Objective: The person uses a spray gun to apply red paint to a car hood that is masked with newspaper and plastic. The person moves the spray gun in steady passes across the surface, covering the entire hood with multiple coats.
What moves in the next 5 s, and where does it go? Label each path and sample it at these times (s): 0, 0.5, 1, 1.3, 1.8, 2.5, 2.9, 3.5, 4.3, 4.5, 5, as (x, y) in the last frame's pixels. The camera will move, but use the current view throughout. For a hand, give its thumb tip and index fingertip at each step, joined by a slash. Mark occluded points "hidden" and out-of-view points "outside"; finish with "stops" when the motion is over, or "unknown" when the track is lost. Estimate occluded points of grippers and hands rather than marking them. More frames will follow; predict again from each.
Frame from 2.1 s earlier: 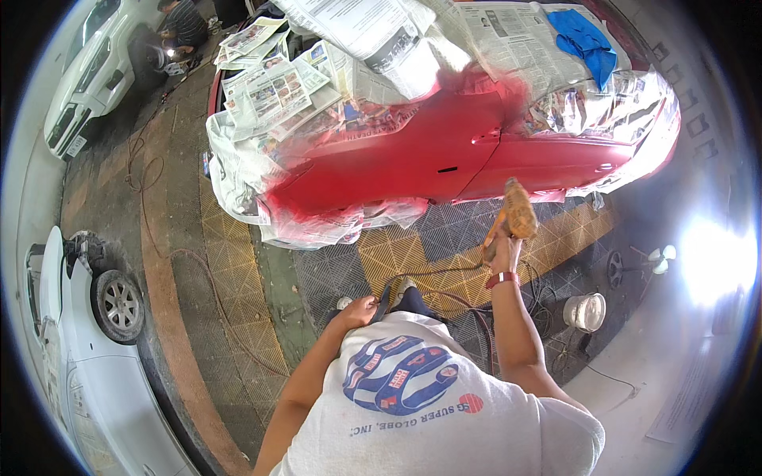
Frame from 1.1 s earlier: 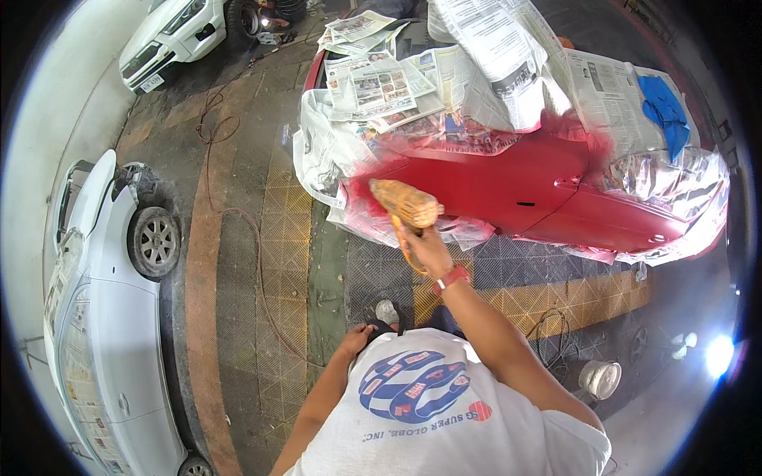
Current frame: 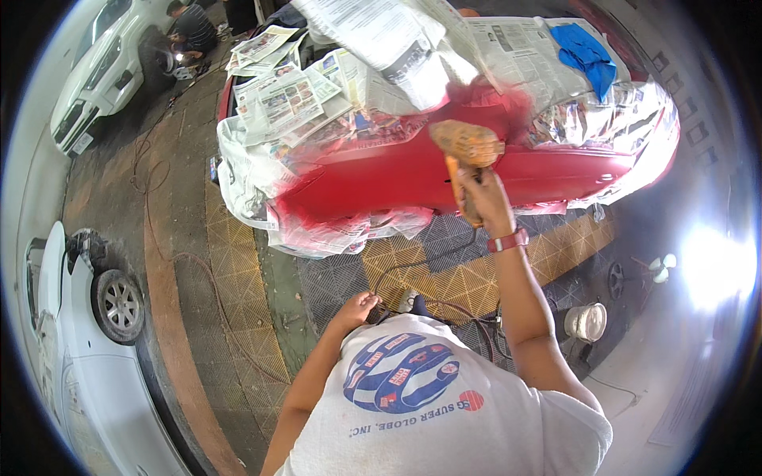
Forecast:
orange heat gun: (467, 145) (348, 166) (528, 151) (529, 135) (532, 131) (417, 180) (340, 199) (530, 191) (336, 233) (303, 240) (433, 235)
black power cord: (414, 263) (373, 272) (442, 262) (446, 254) (441, 250) (395, 296) (360, 301) (438, 268) (328, 315) (317, 327) (403, 302)
left hand: (376, 299)/(379, 301) (340, 321)/(344, 325) (388, 296)/(389, 296) (391, 294)/(393, 296) (391, 296)/(394, 296) (352, 304)/(355, 310) (333, 320)/(340, 324) (392, 300)/(391, 301) (331, 342)/(339, 345) (329, 350)/(336, 353) (371, 335)/(372, 339)
right hand: (460, 170)/(463, 169) (351, 190)/(350, 194) (518, 170)/(518, 169) (518, 152)/(517, 154) (525, 144)/(522, 150) (411, 206)/(418, 183) (349, 226)/(351, 209) (516, 207)/(522, 205) (339, 255)/(342, 241) (312, 259)/(320, 245) (426, 255)/(431, 242)

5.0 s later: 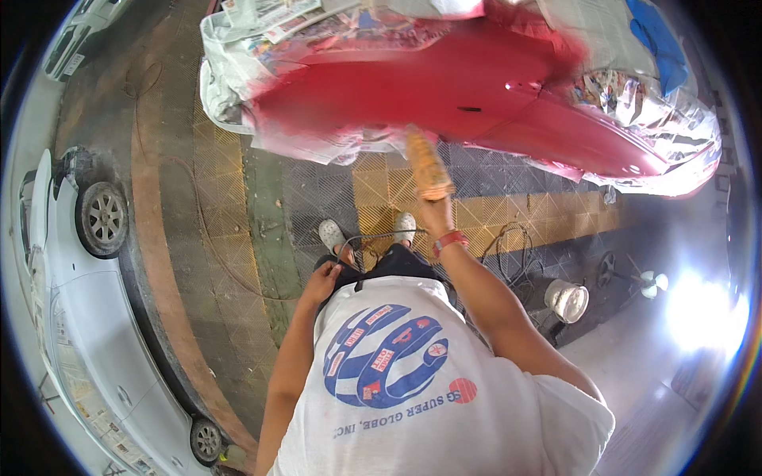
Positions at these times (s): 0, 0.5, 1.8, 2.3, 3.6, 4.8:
orange heat gun: (429, 167) (491, 179) (462, 185) (378, 171) (464, 178) (496, 179)
black power cord: (381, 234) (430, 235) (384, 244) (370, 247) (437, 247) (424, 235)
left hand: (339, 267)/(340, 271) (393, 272)/(389, 276) (381, 275)/(375, 277) (377, 286)/(371, 290) (415, 281)/(410, 276) (371, 269)/(371, 271)
right hand: (415, 189)/(425, 174) (473, 195)/(477, 191) (440, 195)/(440, 197) (381, 196)/(382, 183) (456, 190)/(462, 187) (477, 190)/(480, 189)

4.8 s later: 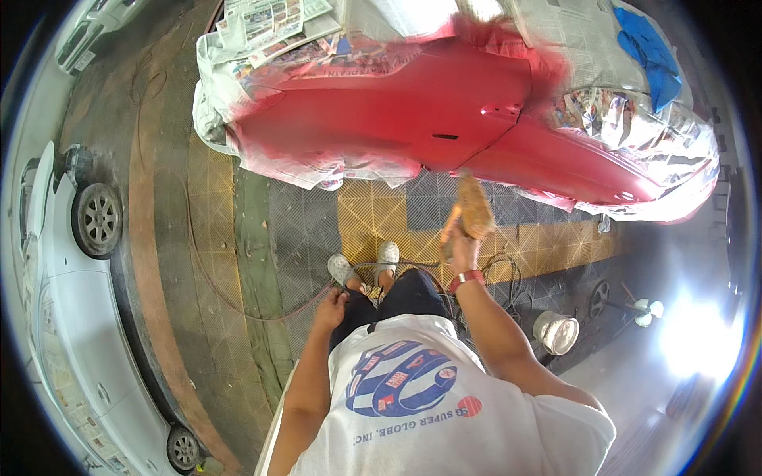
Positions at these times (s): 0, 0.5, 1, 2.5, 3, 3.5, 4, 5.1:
orange heat gun: (474, 209) (360, 191) (315, 156) (307, 142) (539, 209) (316, 126) (402, 110) (507, 85)
black power cord: (399, 264) (305, 278) (336, 278) (333, 272) (400, 245) (338, 232) (352, 239) (374, 235)
left hand: (343, 295)/(343, 297) (308, 302)/(312, 304) (301, 307)/(306, 308) (295, 296)/(302, 296) (343, 275)/(346, 273) (305, 286)/(311, 289) (323, 284)/(328, 285) (333, 288)/(340, 289)
right hand: (453, 220)/(457, 219) (352, 214)/(359, 201) (305, 186)/(309, 180) (297, 171)/(302, 167) (513, 203)/(518, 207) (302, 164)/(308, 160) (390, 137)/(394, 140) (483, 104)/(479, 115)

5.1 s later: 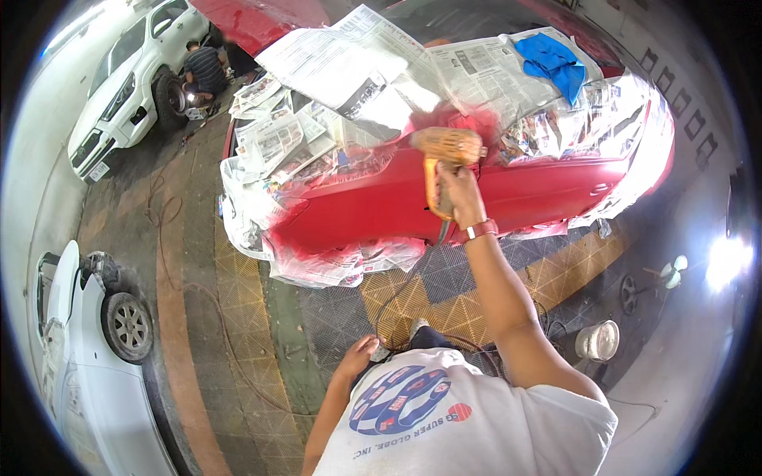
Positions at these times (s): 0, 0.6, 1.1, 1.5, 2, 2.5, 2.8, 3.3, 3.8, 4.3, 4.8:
orange heat gun: (449, 148) (450, 182) (322, 216) (454, 195) (484, 216) (320, 229) (341, 248) (517, 223) (372, 248) (315, 271) (478, 246)
black power cord: (399, 292) (410, 290) (384, 328) (413, 296) (423, 300) (371, 335) (380, 334) (429, 301) (379, 344) (334, 362) (411, 317)
left hand: (377, 341)/(383, 342) (381, 332)/(386, 334) (354, 351)/(362, 353) (378, 334)/(383, 336) (385, 331)/(389, 332) (352, 360)/(359, 360) (360, 361)/(366, 362) (389, 333)/(393, 336) (354, 357)/(361, 360) (348, 386)/(355, 387) (371, 350)/(373, 354)
right hand: (439, 166)/(439, 174) (440, 204)/(444, 202) (331, 237)/(334, 241) (450, 215)/(451, 215) (467, 237)/(472, 236) (325, 257)/(326, 241) (343, 266)/(344, 260) (490, 239)/(495, 240) (370, 275)/(374, 261) (316, 286)/(322, 273) (459, 262)/(464, 260)

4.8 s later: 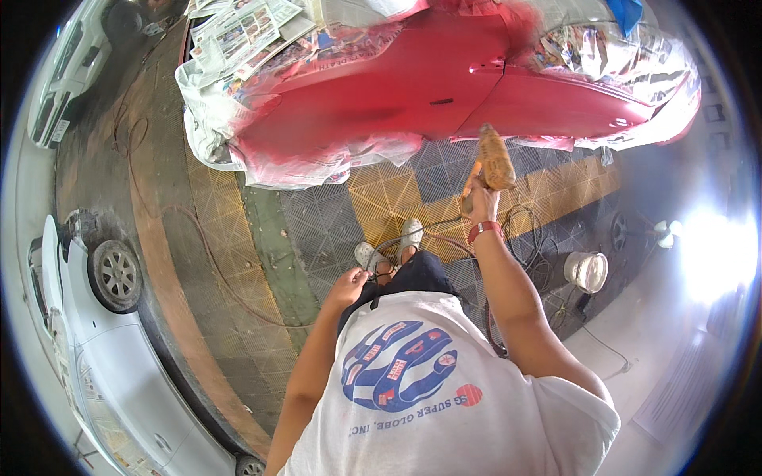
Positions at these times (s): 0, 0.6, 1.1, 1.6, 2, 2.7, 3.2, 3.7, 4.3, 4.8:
orange heat gun: (494, 159) (331, 184) (490, 156) (564, 122) (648, 141) (632, 151) (538, 134) (517, 160) (632, 154) (609, 157)
black power cord: (411, 233) (318, 276) (406, 241) (479, 224) (581, 198) (575, 188) (466, 219) (471, 239) (569, 196) (557, 207)
left hand: (366, 273)/(367, 276) (330, 309)/(336, 310) (365, 278)/(367, 279) (432, 257)/(425, 252) (538, 229)/(532, 225) (541, 228)/(537, 231) (446, 295)/(444, 294) (448, 307)/(447, 305) (531, 234)/(524, 232) (517, 250)/(511, 247)
right hand: (470, 175)/(476, 172) (325, 205)/(332, 190) (469, 174)/(474, 171) (567, 148)/(562, 141) (644, 148)/(640, 151) (623, 159)/(625, 156) (532, 161)/(532, 148) (514, 184)/(512, 170) (620, 157)/(619, 159) (594, 162)/(596, 165)

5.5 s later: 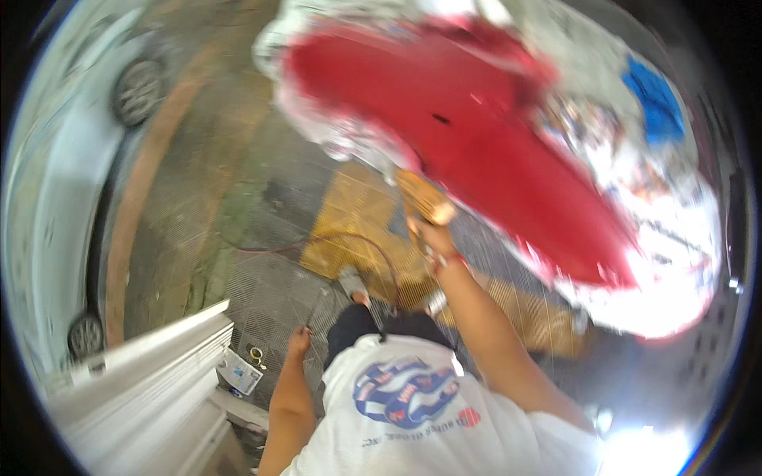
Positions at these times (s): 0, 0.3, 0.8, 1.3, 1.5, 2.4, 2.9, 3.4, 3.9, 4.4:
orange heat gun: (424, 199) (476, 227) (576, 302) (573, 307) (533, 282) (473, 246) (554, 316) (484, 258) (417, 214) (433, 217)
black power cord: (317, 305) (396, 272) (505, 310) (504, 305) (458, 294) (381, 294) (501, 313) (416, 298) (374, 275) (371, 272)
left hand: (307, 327)/(309, 326) (336, 313)/(335, 314) (444, 321)/(442, 316) (462, 330)/(461, 324) (413, 329)/(408, 323) (361, 317)/(351, 311) (462, 330)/(463, 319) (389, 340)/(391, 326) (366, 341)/(362, 322) (370, 342)/(362, 321)
right hand: (414, 218)/(422, 209) (463, 242)/(472, 235) (562, 305)/(564, 305) (560, 303)/(559, 304) (520, 285)/(520, 284) (465, 251)/(472, 250) (543, 315)/(542, 315) (482, 270)/(480, 266) (413, 224)/(420, 219) (421, 224)/(428, 221)

